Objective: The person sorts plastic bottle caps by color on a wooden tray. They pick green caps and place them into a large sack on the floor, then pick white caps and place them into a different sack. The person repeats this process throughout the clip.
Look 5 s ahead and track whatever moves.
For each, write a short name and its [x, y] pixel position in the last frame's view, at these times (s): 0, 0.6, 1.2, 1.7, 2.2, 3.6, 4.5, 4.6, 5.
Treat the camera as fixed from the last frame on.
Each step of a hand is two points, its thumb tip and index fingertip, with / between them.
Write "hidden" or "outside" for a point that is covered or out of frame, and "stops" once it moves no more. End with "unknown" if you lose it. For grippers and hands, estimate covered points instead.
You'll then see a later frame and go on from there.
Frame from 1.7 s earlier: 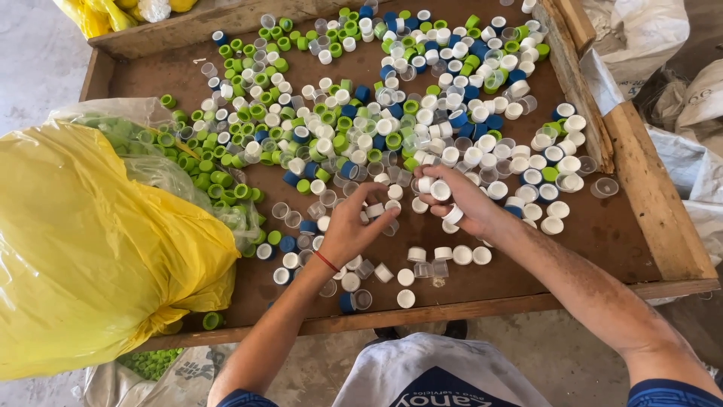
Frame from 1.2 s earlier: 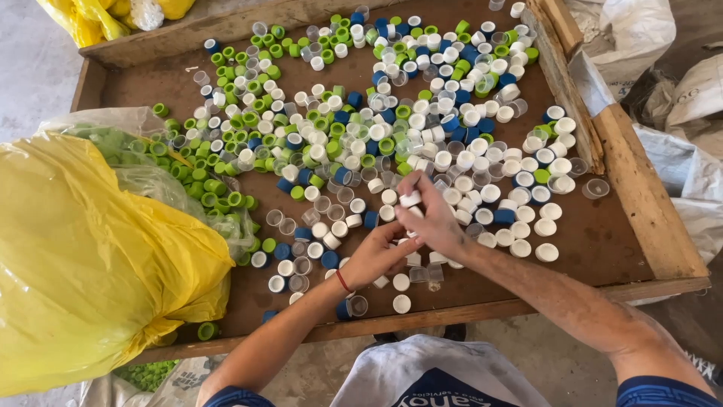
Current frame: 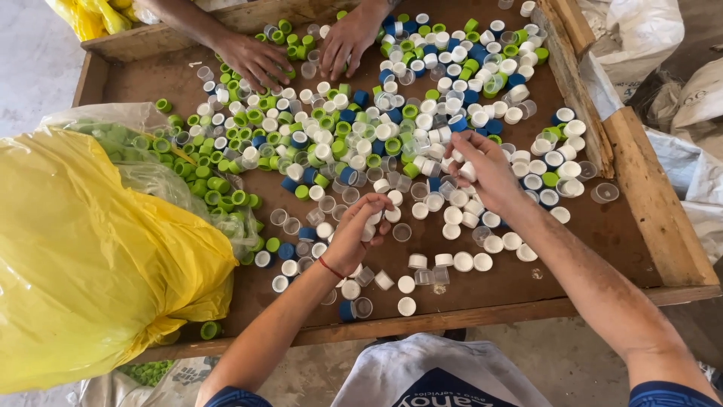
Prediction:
handful of white bottle caps: [463, 167] hidden hidden [428, 185] [450, 170] [420, 193] outside outside outside
handful of white bottle caps: [372, 225] hidden hidden [398, 201] [391, 184] [386, 203] outside outside [704, 218]
left hand: [382, 204]/[390, 202] [389, 216]/[387, 204] [400, 216]/[397, 190] [401, 214]/[400, 191] [389, 175]/[405, 168] [388, 178]/[402, 197] outside outside [703, 207]/[713, 209]
right hand: [453, 137]/[451, 149] [419, 213]/[421, 210] [421, 218]/[417, 200] [419, 198]/[420, 191] [437, 157]/[443, 167] [412, 203]/[419, 192] outside outside outside

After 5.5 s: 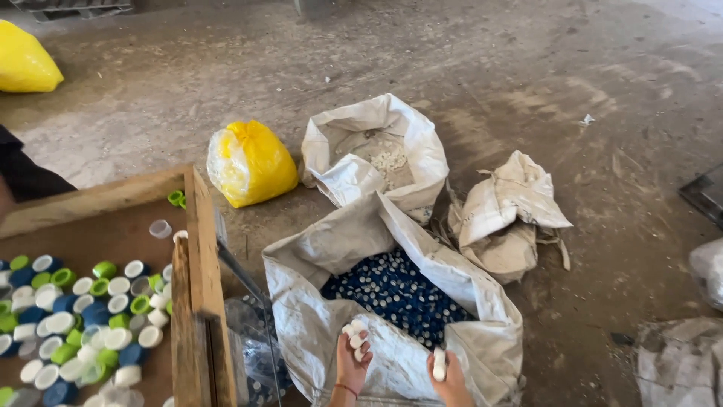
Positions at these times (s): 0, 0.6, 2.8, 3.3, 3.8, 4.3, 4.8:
handful of white bottle caps: [439, 364] [386, 128] hidden hidden hidden hidden hidden
left hand: [350, 331]/[358, 329] [361, 319]/[373, 327] [365, 252]/[375, 256] outside outside outside outside
right hand: [446, 341]/[439, 343] [406, 268]/[396, 277] unknown

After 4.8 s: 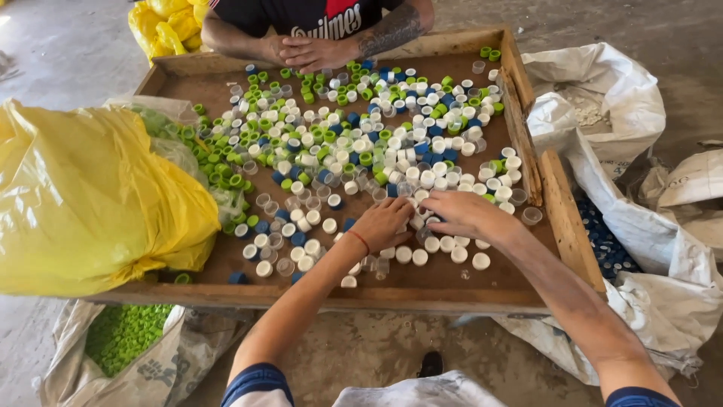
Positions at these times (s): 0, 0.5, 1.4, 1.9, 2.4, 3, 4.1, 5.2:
handful of white bottle caps: hidden hidden [414, 203] [425, 200] [415, 195] [429, 189] hidden [433, 188]
handful of white bottle caps: hidden hidden hidden hidden [375, 199] [361, 183] hidden [388, 210]
left hand: [411, 235]/[408, 215] [397, 227]/[401, 209] [392, 221]/[397, 200] [390, 221]/[392, 206] [388, 203]/[389, 194] [373, 180]/[376, 177] [382, 230]/[377, 216] [387, 212]/[391, 207]
right hand: [430, 233]/[434, 218] [416, 229]/[421, 215] [415, 210]/[413, 199] [419, 213]/[427, 198] [417, 204]/[415, 191] [419, 191]/[425, 184] [412, 228]/[413, 222] [433, 185]/[423, 188]

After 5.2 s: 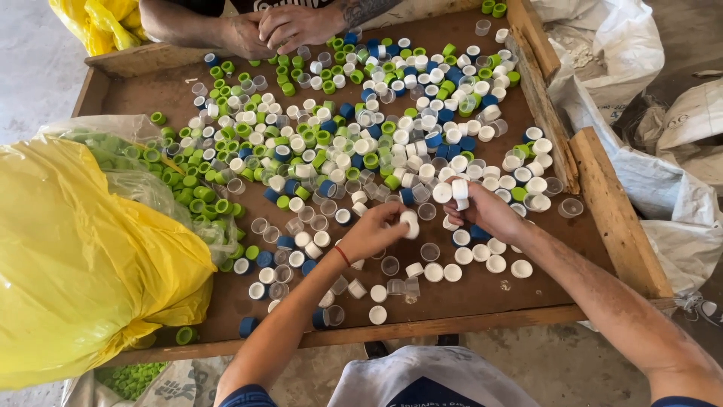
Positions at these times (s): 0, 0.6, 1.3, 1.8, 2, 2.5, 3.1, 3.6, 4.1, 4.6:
handful of white bottle caps: [459, 193] [463, 186] [481, 182] [485, 183] [485, 187] [471, 206] [457, 260] [451, 267] [449, 265] [458, 232]
handful of white bottle caps: [408, 224] [386, 204] [383, 215] [399, 221] [397, 225] [395, 230] [397, 243] [398, 254] [404, 262] [398, 242]
left hand: [407, 227]/[410, 218] [378, 200]/[394, 192] [386, 191]/[391, 205] [410, 207]/[413, 204] [407, 202]/[411, 212] [411, 215]/[410, 211] [408, 255]/[405, 235] [411, 267]/[395, 251] [413, 275]/[398, 256] [408, 249]/[407, 241]
right hand: [459, 189]/[446, 194] [465, 184]/[452, 176] [484, 154]/[471, 173] [483, 164]/[470, 162] [479, 162]/[477, 174] [452, 185]/[451, 202] [453, 282]/[450, 267] [454, 285]/[458, 268] [452, 281]/[456, 268] [445, 241]/[456, 239]

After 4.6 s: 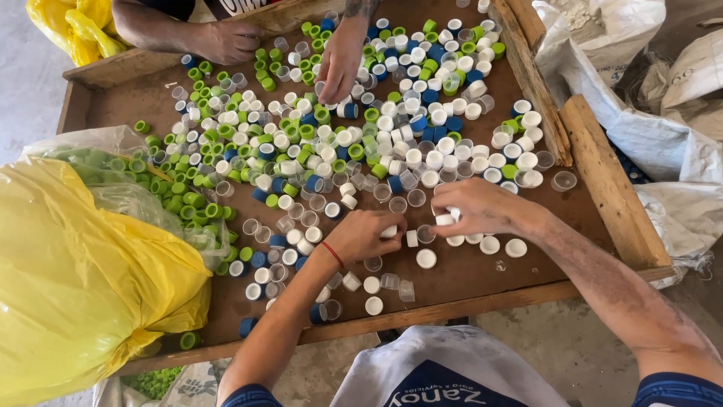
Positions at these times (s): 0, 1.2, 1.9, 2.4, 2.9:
handful of white bottle caps: [448, 216] [458, 190] outside [717, 258] [686, 227]
handful of white bottle caps: [390, 232] [405, 226] [557, 227] [623, 228] [631, 162]
left hand: [400, 237]/[399, 229] [420, 233]/[410, 214] unknown
right hand: [436, 227]/[447, 223] [448, 205]/[451, 189] outside unknown

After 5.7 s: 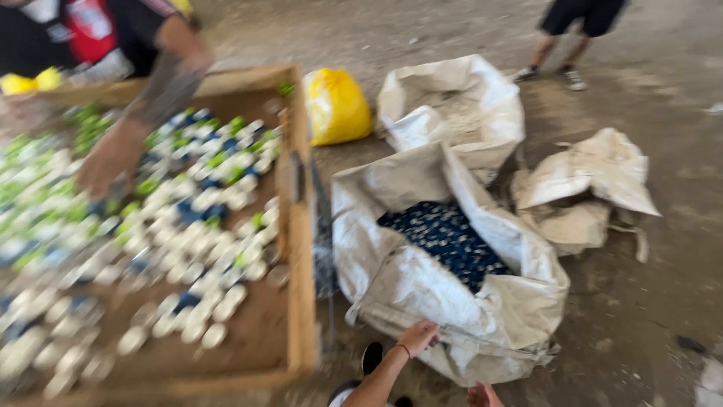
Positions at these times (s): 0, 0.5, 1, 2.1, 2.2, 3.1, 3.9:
handful of white bottle caps: hidden hidden hidden [180, 208] [189, 199] [211, 201] [196, 212]
left hand: [440, 325]/[440, 334] outside outside [175, 232]/[173, 220] [167, 226]/[167, 214] [204, 253]/[200, 240] [118, 221]/[117, 234]

